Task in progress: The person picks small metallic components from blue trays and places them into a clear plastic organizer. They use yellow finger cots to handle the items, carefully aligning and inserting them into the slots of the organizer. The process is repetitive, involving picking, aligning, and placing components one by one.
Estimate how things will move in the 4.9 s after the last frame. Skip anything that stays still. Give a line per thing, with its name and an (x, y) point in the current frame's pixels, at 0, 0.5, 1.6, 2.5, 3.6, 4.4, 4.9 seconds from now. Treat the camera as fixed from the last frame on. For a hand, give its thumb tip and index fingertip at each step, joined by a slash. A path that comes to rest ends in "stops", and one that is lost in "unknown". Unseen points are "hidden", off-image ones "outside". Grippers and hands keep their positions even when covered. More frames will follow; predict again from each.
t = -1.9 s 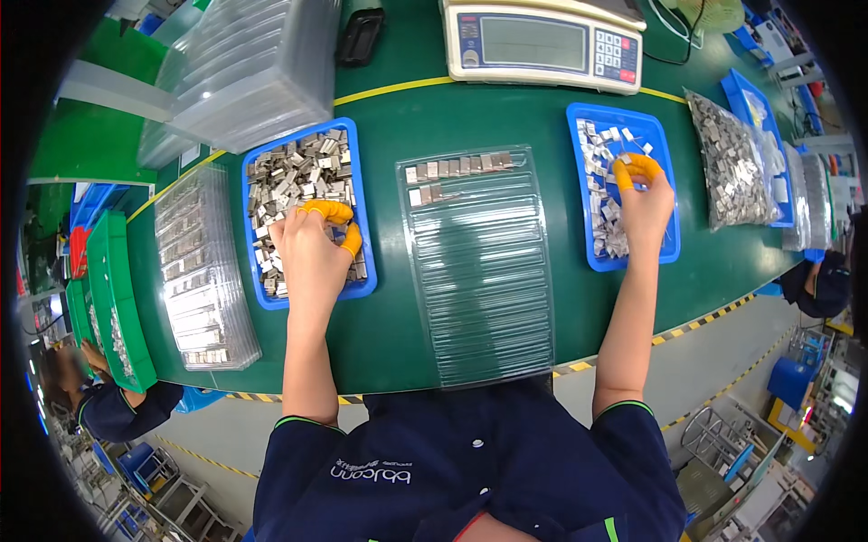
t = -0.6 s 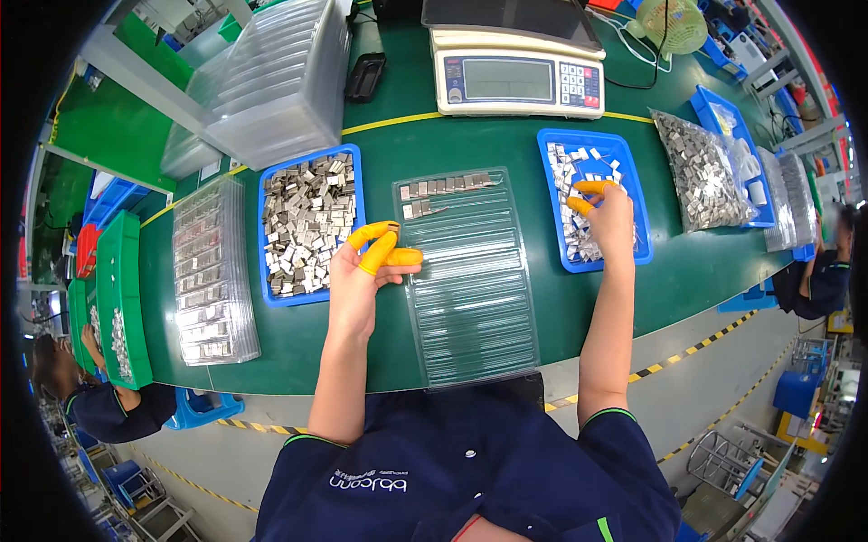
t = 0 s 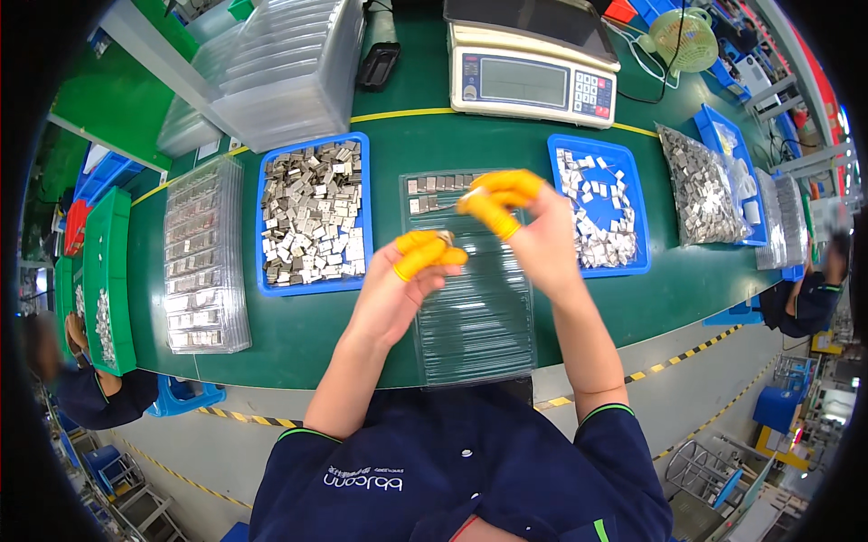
small silver metal shell: (446, 238) (428, 231) (442, 257) (450, 293) (455, 267) (421, 258) (440, 204)
small white insert with wires: (473, 195) (439, 229) (455, 257) (452, 308) hidden hidden hidden
left hand: (429, 246)/(445, 238) (421, 242)/(429, 226) (428, 261)/(430, 243) (434, 295)/(437, 272) (424, 264)/(426, 261) (425, 270)/(425, 270) (440, 232)/(423, 221)
right hand: (475, 207)/(479, 189) (445, 235)/(442, 219) (466, 265)/(460, 248) (453, 331)/(457, 304) (460, 285)/(457, 259) (463, 271)/(460, 248) (459, 215)/(457, 202)

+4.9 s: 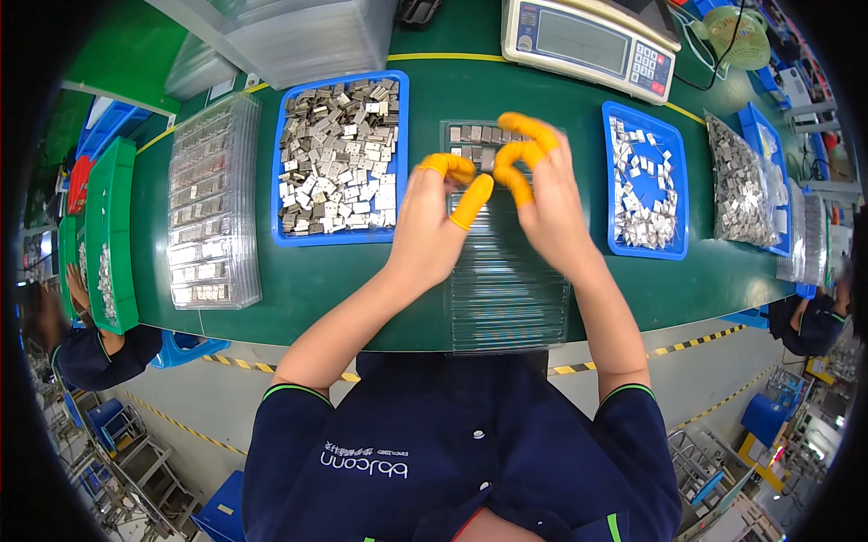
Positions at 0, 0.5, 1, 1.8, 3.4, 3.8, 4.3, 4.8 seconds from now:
small silver metal shell: hidden hidden hidden hidden (422, 189) (457, 187) (510, 222) (514, 227)
small white insert with wires: hidden hidden hidden hidden (666, 173) (664, 175) (527, 226) (528, 230)
left hand: (484, 189)/(465, 175) (494, 213)/(472, 162) (461, 185)/(444, 129) (376, 193)/(361, 180) (421, 198)/(421, 177) (452, 197)/(449, 176) (501, 232)/(500, 209) (506, 235)/(505, 215)
right hand: (507, 173)/(507, 159) (513, 169)/(511, 154) (576, 135)/(577, 119) (636, 177)/(644, 170) (667, 183)/(676, 174) (659, 187)/(665, 176) (536, 241)/(541, 223) (532, 247)/(541, 233)

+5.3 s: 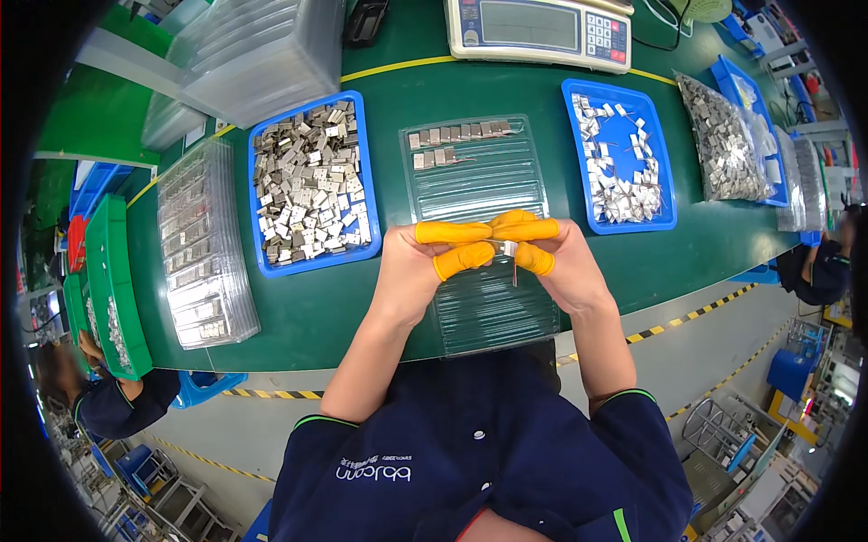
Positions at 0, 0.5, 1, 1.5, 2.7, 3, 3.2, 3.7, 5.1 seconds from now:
small silver metal shell: (495, 244) (484, 251) (452, 175) (459, 154) stops
small white insert with wires: (507, 248) (492, 258) hidden hidden hidden hidden hidden hidden hidden
small silver metal shell: hidden hidden hidden hidden hidden hidden (352, 187) (433, 202) (468, 226)
small white insert with wires: hidden hidden hidden hidden hidden (639, 136) (631, 142) (508, 193) (475, 227)
left hand: (481, 254)/(482, 229) (468, 255)/(474, 232) (432, 223)/(415, 187) (317, 253)/(307, 237) (357, 197)/(341, 184) (360, 196)/(344, 183) (351, 200)/(338, 184) (423, 221)/(418, 195) (456, 251)/(450, 219)
right hand: (507, 255)/(497, 233) (490, 256)/(485, 236) (470, 187)/(469, 169) (485, 158)/(481, 146) (612, 166)/(618, 155) (632, 154)/(637, 140) (626, 159)/(633, 143) (522, 204)/(517, 179) (485, 236)/(484, 219)

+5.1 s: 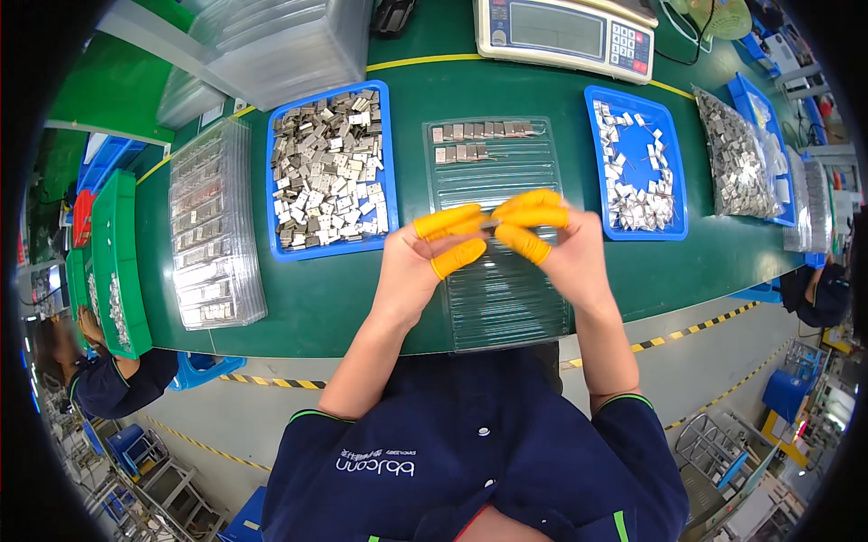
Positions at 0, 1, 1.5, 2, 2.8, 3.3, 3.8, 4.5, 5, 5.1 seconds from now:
small silver metal shell: (488, 222) (494, 149) stops
small silver metal shell: hidden hidden hidden (386, 171) (474, 212) (487, 223) (499, 245) (512, 204) (476, 226) (467, 218)
small white insert with wires: hidden hidden hidden hidden (538, 205) (501, 226) (507, 249) hidden hidden hidden
left hand: (476, 246)/(472, 214) (372, 194)/(363, 170) (371, 171)/(362, 162) (376, 178)/(376, 163) (466, 220)/(468, 196) (476, 232)/(476, 211) (481, 248)/(484, 227) (485, 228)/(482, 221) (471, 227)/(480, 233) (465, 221)/(473, 226)
right hand: (506, 232)/(506, 216) (591, 136)/(597, 116) (612, 170)/(620, 156) (639, 162)/(646, 156) (554, 209)/(545, 190) (512, 230)/(511, 208) (507, 250)/(502, 228) (511, 224)/(520, 206) (526, 220)/(536, 192) (530, 215)/(541, 187)

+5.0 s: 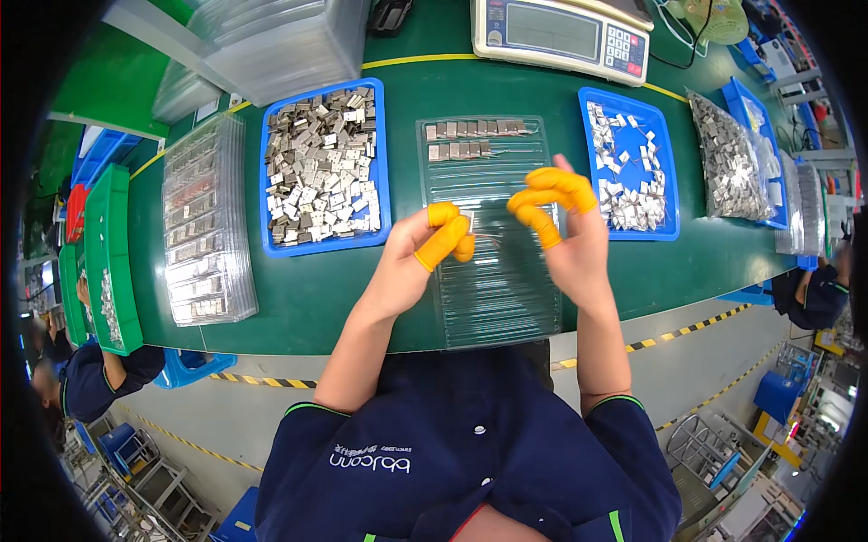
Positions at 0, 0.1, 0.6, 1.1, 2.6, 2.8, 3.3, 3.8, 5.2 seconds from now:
small silver metal shell: (467, 224) (457, 216) (488, 166) (496, 148) stops
small silver metal shell: hidden hidden hidden hidden hidden hidden (405, 182) (493, 212) (499, 252)
small white insert with wires: hidden hidden hidden hidden hidden hidden (666, 153) (612, 164) (510, 259)
left hand: (461, 225)/(470, 231) (455, 218)/(463, 224) (436, 215)/(447, 215) (347, 219)/(357, 216) (342, 187)/(327, 180) (344, 178)/(331, 171) (394, 187)/(389, 175) (473, 210)/(480, 194) (483, 263)/(491, 239)
right hand: (516, 218)/(526, 190) (520, 213)/(531, 185) (511, 174)/(508, 162) (525, 150)/(515, 137) (616, 169)/(627, 161) (616, 173)/(625, 168) (661, 165)/(669, 158) (618, 176)/(622, 159) (507, 276)/(506, 243)

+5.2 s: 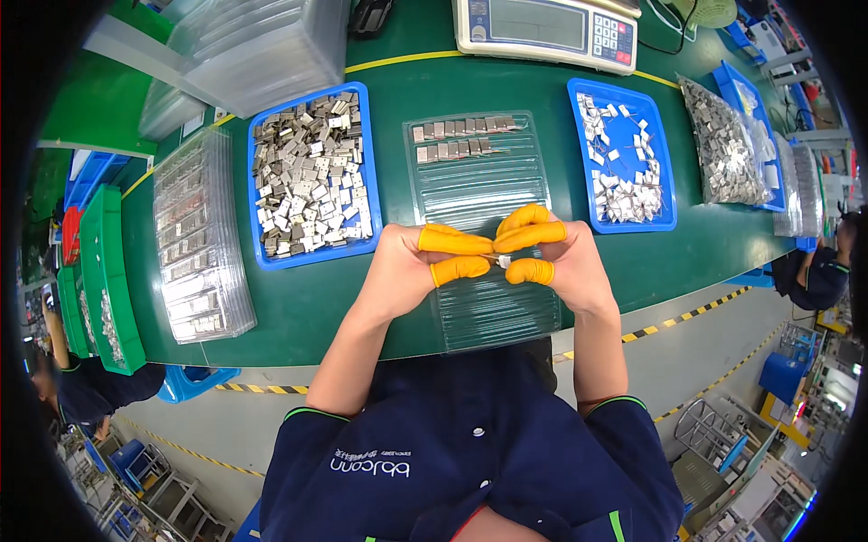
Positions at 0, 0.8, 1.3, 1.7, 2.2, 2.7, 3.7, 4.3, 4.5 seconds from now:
small silver metal shell: (494, 253) (467, 234) (495, 146) stops
small white insert with wires: (505, 260) (477, 235) hidden hidden hidden hidden hidden hidden hidden
small white insert with wires: hidden hidden hidden hidden hidden hidden (632, 130) (609, 155) (586, 154)
left hand: (478, 265)/(485, 240) (462, 250)/(461, 211) (364, 259)/(367, 239) (349, 239)/(350, 221) (349, 194)/(334, 180) (336, 174)/(317, 165) (331, 163)/(320, 160) (341, 166)/(331, 156) (329, 168)/(321, 159)
right hand: (502, 277)/(500, 244) (487, 240)/(487, 218) (509, 156)/(508, 144) (519, 148)/(518, 132) (604, 161)/(609, 147) (607, 160)/(613, 147) (628, 138)/(637, 129) (613, 162)/(618, 152) (583, 165)/(590, 150)

